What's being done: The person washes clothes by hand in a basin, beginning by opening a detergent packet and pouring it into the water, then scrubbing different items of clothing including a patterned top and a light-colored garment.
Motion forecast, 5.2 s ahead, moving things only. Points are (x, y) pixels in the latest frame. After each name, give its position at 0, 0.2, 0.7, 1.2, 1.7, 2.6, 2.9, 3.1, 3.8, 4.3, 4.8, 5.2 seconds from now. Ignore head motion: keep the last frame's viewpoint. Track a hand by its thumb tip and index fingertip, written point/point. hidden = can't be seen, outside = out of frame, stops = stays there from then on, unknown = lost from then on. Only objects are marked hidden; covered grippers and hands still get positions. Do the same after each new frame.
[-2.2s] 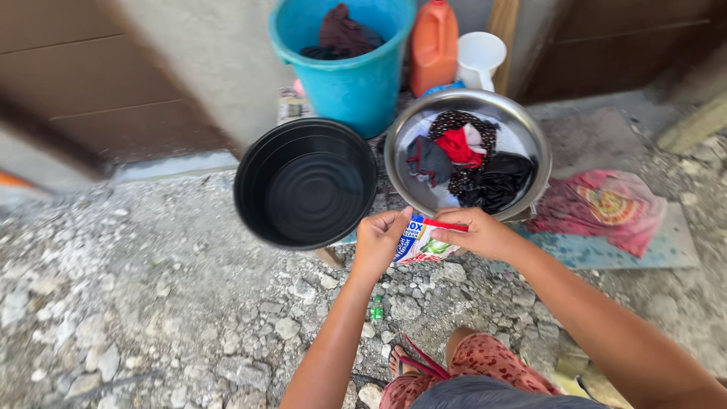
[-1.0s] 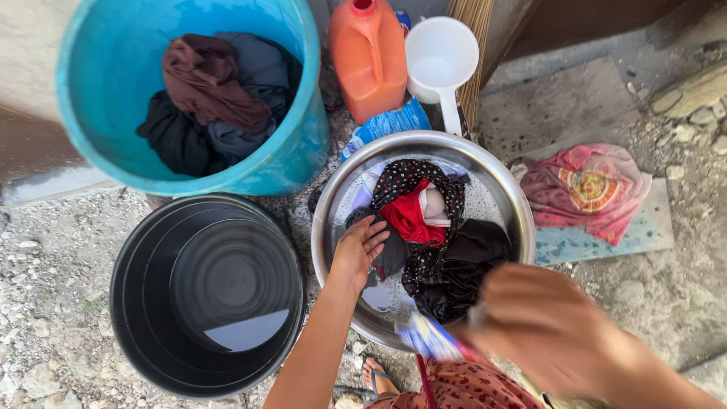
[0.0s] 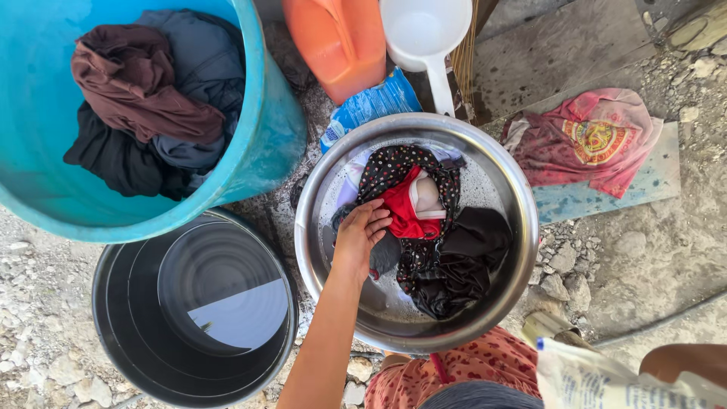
Ariel detergent packet: (608, 384) (546, 381) (525, 343) (438, 253) (424, 277) (413, 299) (410, 299) (406, 299) (429, 310) (420, 321) (423, 259) (382, 267)
left hand: (367, 207)/(381, 203) (367, 209)/(381, 205) (375, 216)/(389, 214) (375, 215)/(410, 220) (399, 240)/(400, 242) (384, 258)/(386, 258) (379, 257)/(374, 259) (364, 249)/(362, 252) (300, 201)/(296, 204) (402, 313)/(407, 279) (413, 262)/(415, 249) (362, 258)/(374, 246)
right hand: outside (521, 403)/(513, 394) (512, 345)/(506, 338) (444, 251)/(442, 243) (429, 271)/(430, 262) (424, 288)/(428, 280) (416, 286)/(419, 277) (416, 291)/(419, 282) (436, 291)/(441, 284) (419, 286)/(419, 278) (468, 267)/(428, 258) (396, 296)/(397, 275)

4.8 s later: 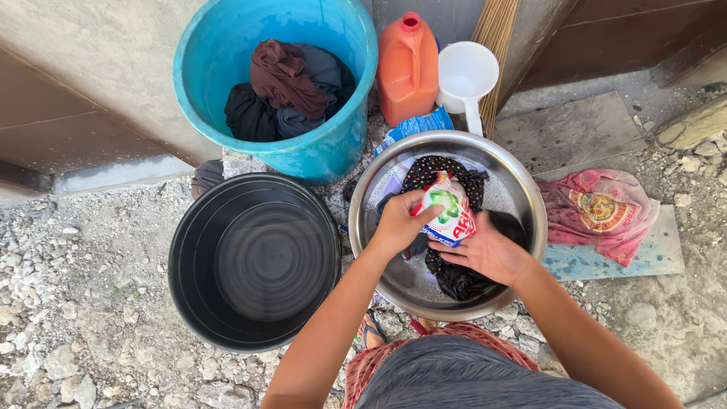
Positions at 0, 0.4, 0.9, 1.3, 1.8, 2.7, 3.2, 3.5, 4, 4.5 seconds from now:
Ariel detergent packet: (446, 211) (414, 222) (405, 223) (405, 225) (403, 228) (399, 203) (398, 201) (413, 225) (411, 234) (416, 217)
left hand: (441, 210)/(440, 204) (398, 216)/(404, 209) (386, 215)/(391, 208) (382, 218)/(389, 213) (384, 221)/(389, 216) (371, 198)/(376, 190) (377, 205)/(380, 199) (396, 213)/(378, 201) (408, 229)/(408, 226) (408, 225)/(400, 229)
right hand: (483, 211)/(449, 215) (430, 241)/(427, 227) (420, 241)/(427, 232) (417, 248)/(421, 236) (411, 245)/(414, 240) (423, 241)/(421, 215) (421, 230)/(426, 218) (425, 219)/(429, 217) (416, 231)/(419, 231) (425, 227)/(433, 225)

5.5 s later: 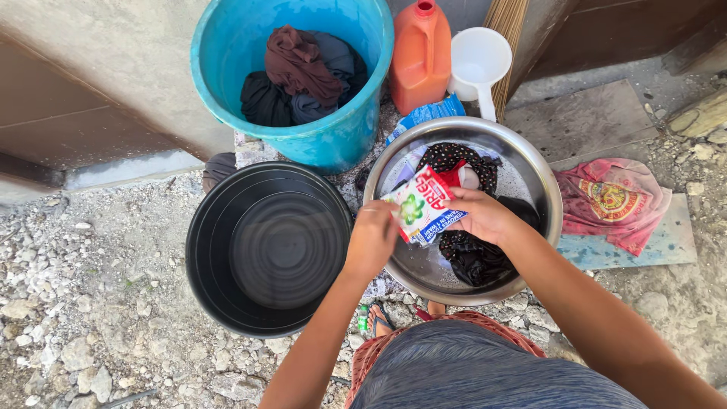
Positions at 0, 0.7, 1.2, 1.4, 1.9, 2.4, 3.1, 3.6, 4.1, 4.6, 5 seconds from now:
Ariel detergent packet: (421, 206) (414, 210) (399, 214) (404, 213) (404, 214) (411, 211) (430, 212) (422, 210) (422, 206) (420, 208) (409, 207)
left hand: (398, 221)/(394, 213) (392, 207)/(398, 202) (382, 213)/(381, 202) (385, 213)/(384, 202) (386, 208)/(389, 200) (391, 210)/(393, 203) (425, 229)/(411, 206) (415, 217)/(415, 209) (414, 223)/(412, 200) (397, 217)/(402, 211) (398, 202)/(391, 199)
right hand: (447, 203)/(435, 197) (433, 221)/(434, 217) (431, 228)/(433, 212) (432, 230)/(435, 215) (435, 230)/(433, 217) (435, 228)/(434, 214) (452, 199)/(451, 200) (436, 201)/(434, 201) (427, 214)/(427, 218) (427, 216)/(430, 219) (428, 226)/(432, 230)

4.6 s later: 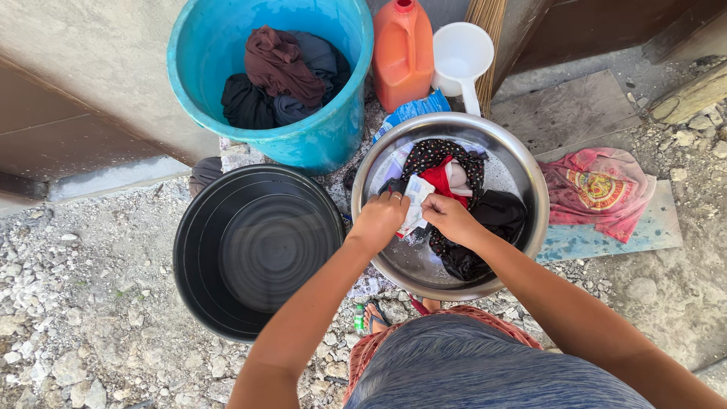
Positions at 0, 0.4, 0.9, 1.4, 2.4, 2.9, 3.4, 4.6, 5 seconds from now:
Ariel detergent packet: (416, 204) (405, 204) (407, 226) (407, 230) (413, 218) (404, 209) (405, 203) (415, 165) (420, 88)
left hand: (393, 215)/(397, 208) (394, 199)/(386, 197) (388, 224)/(383, 222) (390, 227)/(388, 216) (388, 205)/(391, 200) (377, 199)/(376, 197) (373, 199)/(370, 198) (374, 188)/(384, 187) (375, 203)/(384, 204)
right hand: (424, 213)/(426, 216) (425, 223)/(429, 226) (423, 215)/(422, 206) (422, 219)/(422, 214) (442, 223)/(439, 213) (439, 218)/(438, 208) (432, 212)/(433, 189) (438, 154)/(437, 148) (436, 78)/(440, 63)

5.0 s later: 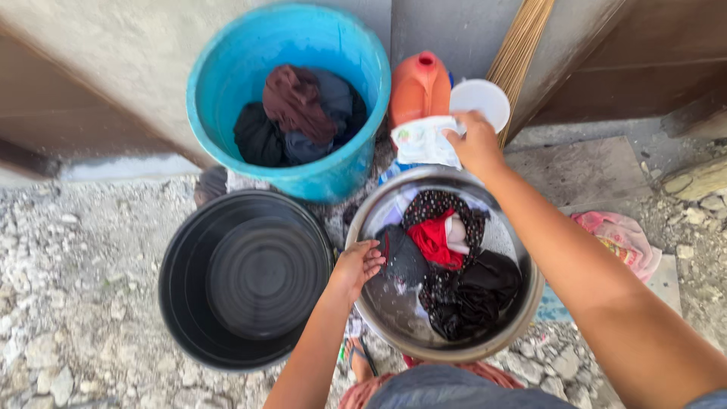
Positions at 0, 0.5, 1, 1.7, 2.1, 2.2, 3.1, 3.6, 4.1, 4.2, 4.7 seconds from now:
Ariel detergent packet: (426, 141) (401, 150) stops
gray garment with red trim: (401, 256) (401, 256) (395, 253) (423, 255) (416, 245) (415, 243) (404, 238) (388, 244) stops
black garment: (480, 292) (480, 292) (480, 292) (480, 292) (480, 292) (480, 292) (480, 292) (435, 300) (411, 281) (412, 278) (462, 264)
left hand: (366, 243)/(375, 245) (395, 299)/(390, 276) (398, 291)/(391, 291) (393, 227)/(388, 220) (401, 284)/(411, 260) (391, 288)/(412, 262) (407, 303)/(406, 277) (414, 308)/(421, 286) (374, 298)/(378, 287) (383, 292)/(383, 284) (394, 271)/(398, 257)
right hand: (442, 135)/(448, 121) (422, 314)/(408, 298) (414, 280)/(415, 278) (447, 248)/(451, 244) (438, 284)/(435, 256) (437, 290)/(429, 254) (443, 258)/(444, 237) (446, 317)/(430, 289) (425, 289)/(418, 266) (423, 289)/(418, 266) (474, 247)/(476, 230)

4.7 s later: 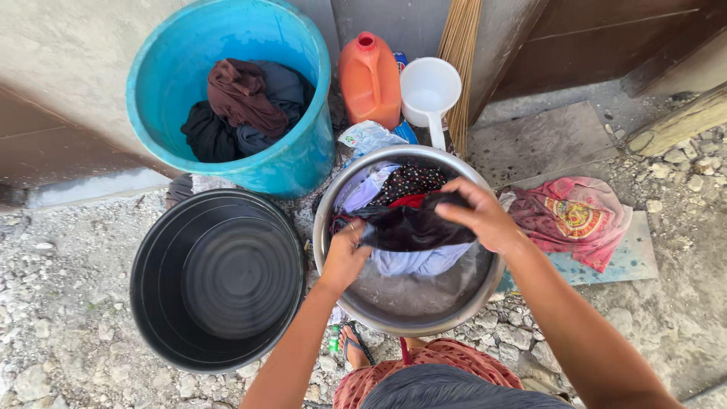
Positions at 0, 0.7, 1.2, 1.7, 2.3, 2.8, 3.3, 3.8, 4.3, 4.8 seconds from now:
black garment: (415, 225) (414, 242) (402, 277) (380, 293) (383, 298) (458, 267) (445, 281) (446, 292) (454, 259) (455, 270)
left hand: (369, 247)/(372, 233) (374, 219)/(378, 209) (401, 246)/(397, 233) (354, 250)/(354, 238) (344, 213)/(348, 196) (373, 213)/(373, 202) (367, 193)/(383, 187) (387, 189)/(404, 188) (414, 204)/(399, 189) (385, 208)/(383, 203)
right hand: (441, 214)/(442, 197) (402, 214)/(389, 209) (407, 191)/(408, 201) (421, 190)/(422, 196) (442, 213)/(430, 204) (510, 122)/(500, 114) (409, 222)/(399, 199) (394, 217)/(400, 212) (435, 172)/(422, 163) (436, 208)/(442, 176)

